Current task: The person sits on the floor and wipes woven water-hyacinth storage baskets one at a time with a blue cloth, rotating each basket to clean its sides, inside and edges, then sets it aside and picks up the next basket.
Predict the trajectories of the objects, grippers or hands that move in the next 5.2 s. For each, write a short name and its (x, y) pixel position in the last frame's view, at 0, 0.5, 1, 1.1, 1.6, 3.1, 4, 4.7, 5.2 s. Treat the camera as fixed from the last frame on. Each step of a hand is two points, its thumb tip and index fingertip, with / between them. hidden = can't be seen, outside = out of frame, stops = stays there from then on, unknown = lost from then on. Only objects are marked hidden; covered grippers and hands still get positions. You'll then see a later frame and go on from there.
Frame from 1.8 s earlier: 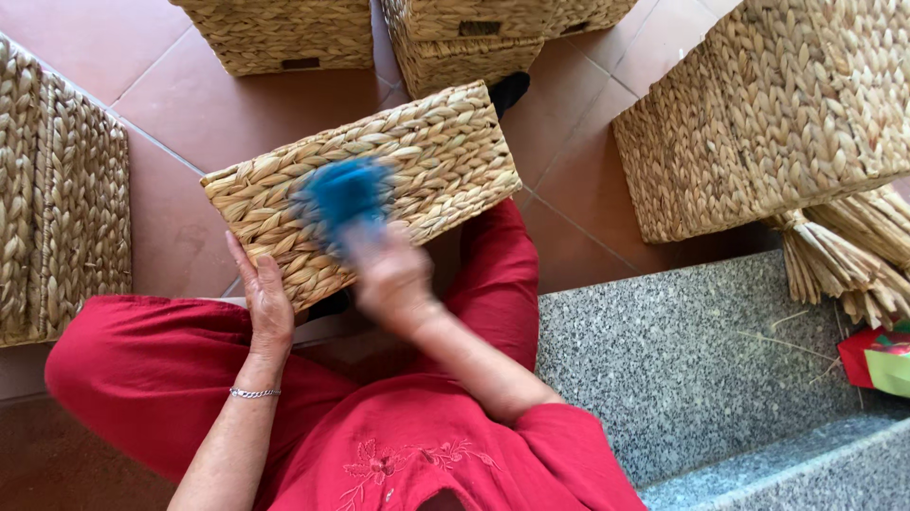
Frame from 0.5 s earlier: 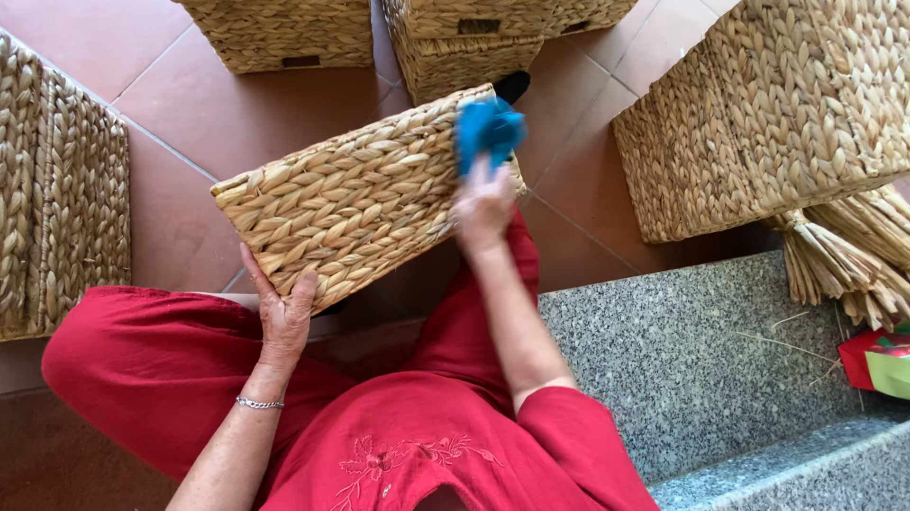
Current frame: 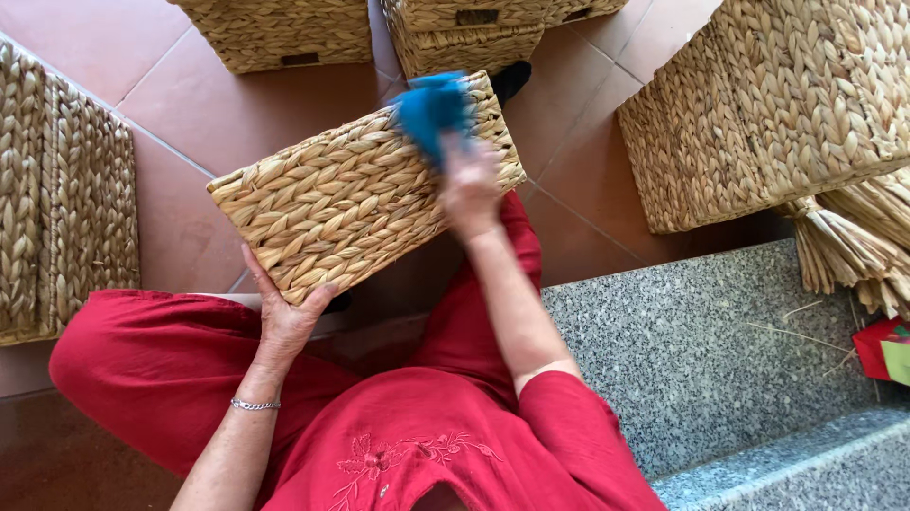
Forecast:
blue cloth: (434, 116) (293, 249) (452, 155) (347, 197) (508, 107) (526, 125) (581, 61) (351, 132) (459, 125)
woven water-hyacinth basket: (364, 189) (367, 180) (365, 184) (366, 182) (363, 187) (364, 189) (379, 136) (423, 142) (404, 197)
left hand: (330, 289)/(242, 246) (306, 279)/(279, 245) (337, 290)/(245, 244) (335, 290)/(244, 244) (340, 292)/(247, 245) (339, 298)/(244, 252) (287, 258)/(240, 229) (266, 168)/(265, 144) (304, 148)/(333, 147)
right hand: (459, 172)/(451, 132) (353, 280)/(327, 256) (448, 210)/(448, 177) (382, 256)/(364, 226) (496, 152)/(506, 120) (526, 149)/(531, 132) (569, 103)/(579, 90) (388, 208)/(387, 169) (484, 183)/(484, 159)

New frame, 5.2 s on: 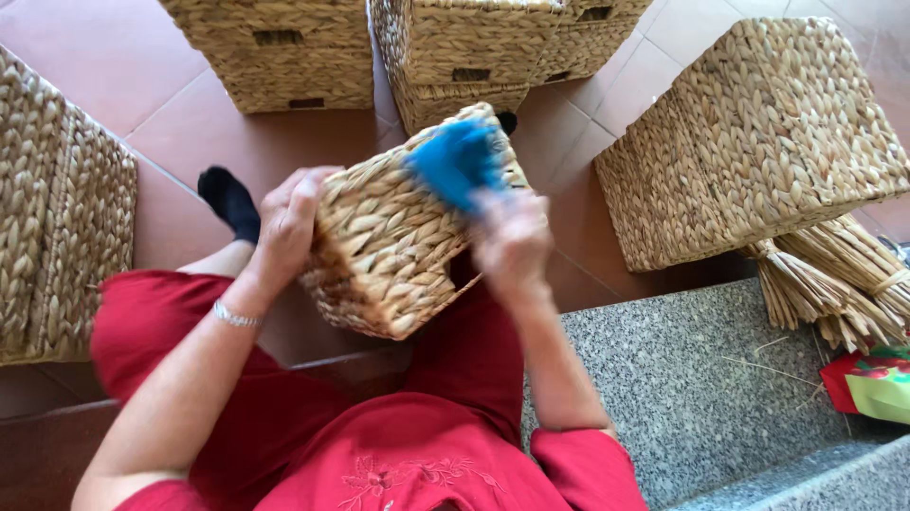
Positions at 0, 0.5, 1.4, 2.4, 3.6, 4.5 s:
blue cloth: (458, 163) (359, 215) (491, 112) (348, 280) (446, 136) (354, 281)
woven water-hyacinth basket: (405, 227) (427, 222) (408, 245) (426, 228) (408, 251) (421, 227)
left hand: (316, 178)/(342, 179) (316, 211)/(339, 196) (317, 235)/(336, 217) (306, 234)/(329, 217) stops
right hand: (479, 216)/(480, 194) (415, 257)/(401, 238) (479, 157)/(492, 139) (403, 324)/(389, 294) (453, 199)/(451, 187) (413, 323)/(396, 300)

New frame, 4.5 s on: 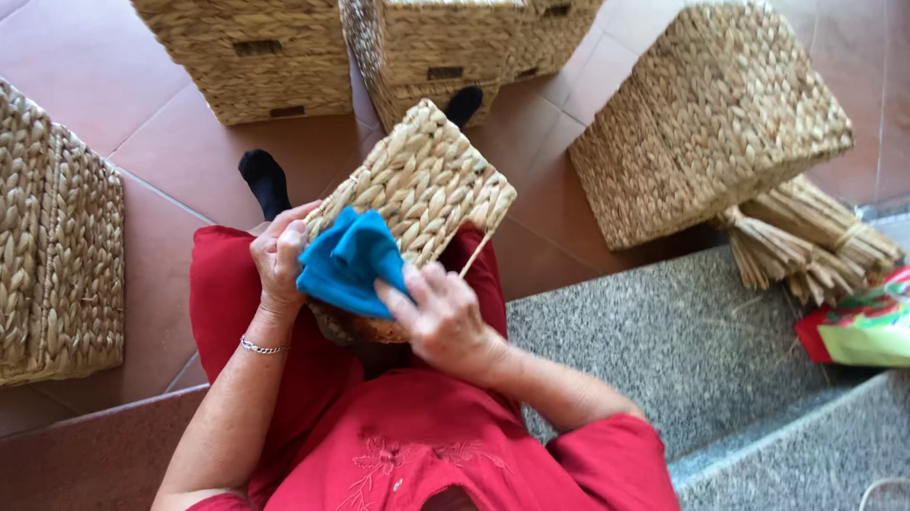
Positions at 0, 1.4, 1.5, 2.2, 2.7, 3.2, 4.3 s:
blue cloth: (351, 261) (343, 251) (387, 180) (399, 171) (374, 247) (475, 135) (427, 125)
woven water-hyacinth basket: (409, 213) (408, 215) (399, 224) (389, 221) (394, 211) (385, 225) (384, 239)
right hand: (410, 297)/(393, 275) (399, 283)/(391, 269) (433, 221)/(427, 214) (444, 214)/(439, 209) (423, 287)/(411, 269) (471, 189)/(469, 186) (447, 171)/(446, 160)

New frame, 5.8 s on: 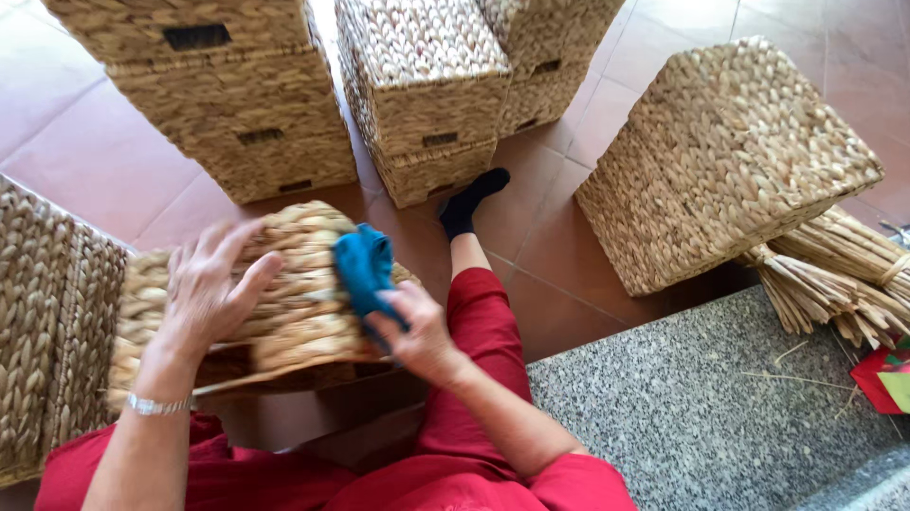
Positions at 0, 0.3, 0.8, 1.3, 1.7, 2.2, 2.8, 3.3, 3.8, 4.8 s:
blue cloth: (367, 273) (374, 307) (414, 315) (464, 206) (411, 185) (333, 261) (283, 342) (315, 295) (418, 199) (291, 328)
woven water-hyacinth basket: (263, 305) (240, 324) (249, 313) (308, 293) (324, 315) (364, 301) (367, 292) (357, 301) (327, 304) (346, 301)
left hand: (268, 261)/(253, 225) (260, 257)/(238, 227) (135, 232)/(123, 224) (146, 301)/(173, 287) (200, 350)/(224, 334) (238, 354)/(235, 347) (235, 352)/(238, 349) (210, 362)/(225, 355) (196, 362)/(227, 342) (214, 351)/(221, 357)
right hand: (373, 318)/(379, 300) (377, 345)/(381, 326) (412, 302)/(405, 303) (459, 214)/(461, 209) (414, 221)/(419, 211) (383, 291)/(361, 280) (344, 348)/(321, 341) (350, 335)/(337, 327) (421, 239)/(419, 231) (333, 355)/(326, 345)

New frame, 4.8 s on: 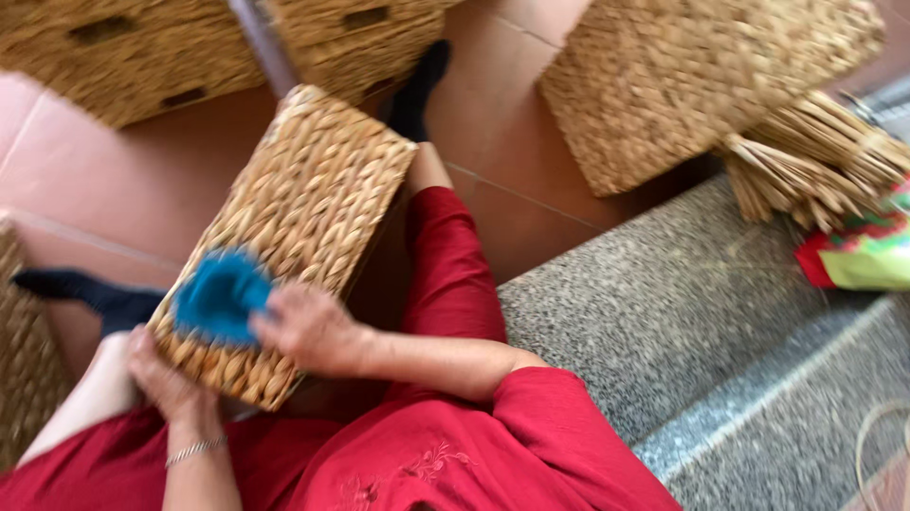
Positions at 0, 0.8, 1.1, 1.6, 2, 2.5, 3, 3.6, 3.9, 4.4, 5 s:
blue cloth: (223, 297) (202, 339) (321, 155) (197, 340) (392, 99) (466, 103) (345, 87) (349, 171) (375, 196) (244, 196) (323, 259)
woven water-hyacinth basket: (287, 241) (289, 236) (276, 251) (291, 233) (285, 247) (268, 229) (112, 214) (158, 276) (191, 276) (107, 294) (81, 302)
left hand: (138, 325)/(151, 328) (140, 336)/(147, 330) (143, 334)/(147, 332) (131, 344)/(164, 313) (146, 338)/(159, 322) (131, 295)/(91, 280) outside (49, 403)/(62, 393) (111, 358)/(111, 361) (116, 404)/(104, 408) (253, 261)/(232, 242)
right hand: (283, 318)/(272, 309) (266, 344)/(250, 341) (358, 195)/(347, 189) (265, 348)/(251, 342) (405, 131)/(402, 117) (473, 115)/(466, 102) (356, 99)/(352, 91) (345, 169)/(344, 166) (362, 180)/(363, 177) (229, 189)/(235, 183) (313, 253)/(313, 253)

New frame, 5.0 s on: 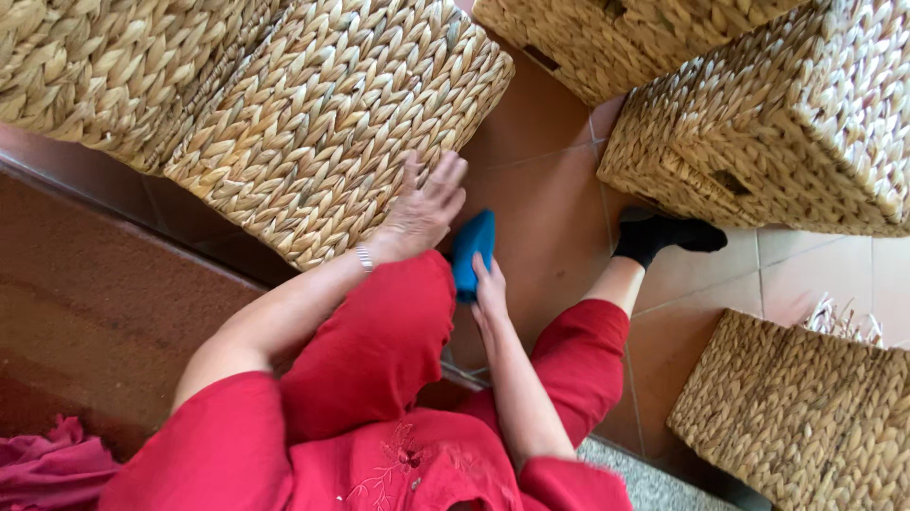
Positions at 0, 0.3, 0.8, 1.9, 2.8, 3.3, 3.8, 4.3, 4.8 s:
blue cloth: (473, 253) (487, 261) (498, 265) (560, 249) (623, 290) (629, 293) (622, 286) (651, 292) hidden
woven water-hyacinth basket: (341, 125) (333, 114) (235, 74) (269, 40) stops
woven water-hyacinth basket: (782, 121) (782, 121) (782, 121) (782, 121) (753, 146) (765, 124) (835, 193) (746, 224) (557, 296)
left hand: (447, 212)/(454, 187) (432, 186)/(438, 165) (345, 132)/(355, 117) (483, 118)/(498, 106) (728, 131)/(689, 119) (771, 144)/(723, 102) (826, 133)/(816, 125) (685, 221)/(706, 200) (432, 215)/(421, 231)
right hand: (477, 245)/(470, 237) (491, 261)/(485, 257) (501, 267)/(495, 261) (578, 262)/(557, 249) (638, 303)/(624, 282) (641, 302)/(628, 283) (632, 295)/(620, 279) (646, 297)/(645, 271) (616, 288)/(611, 259)

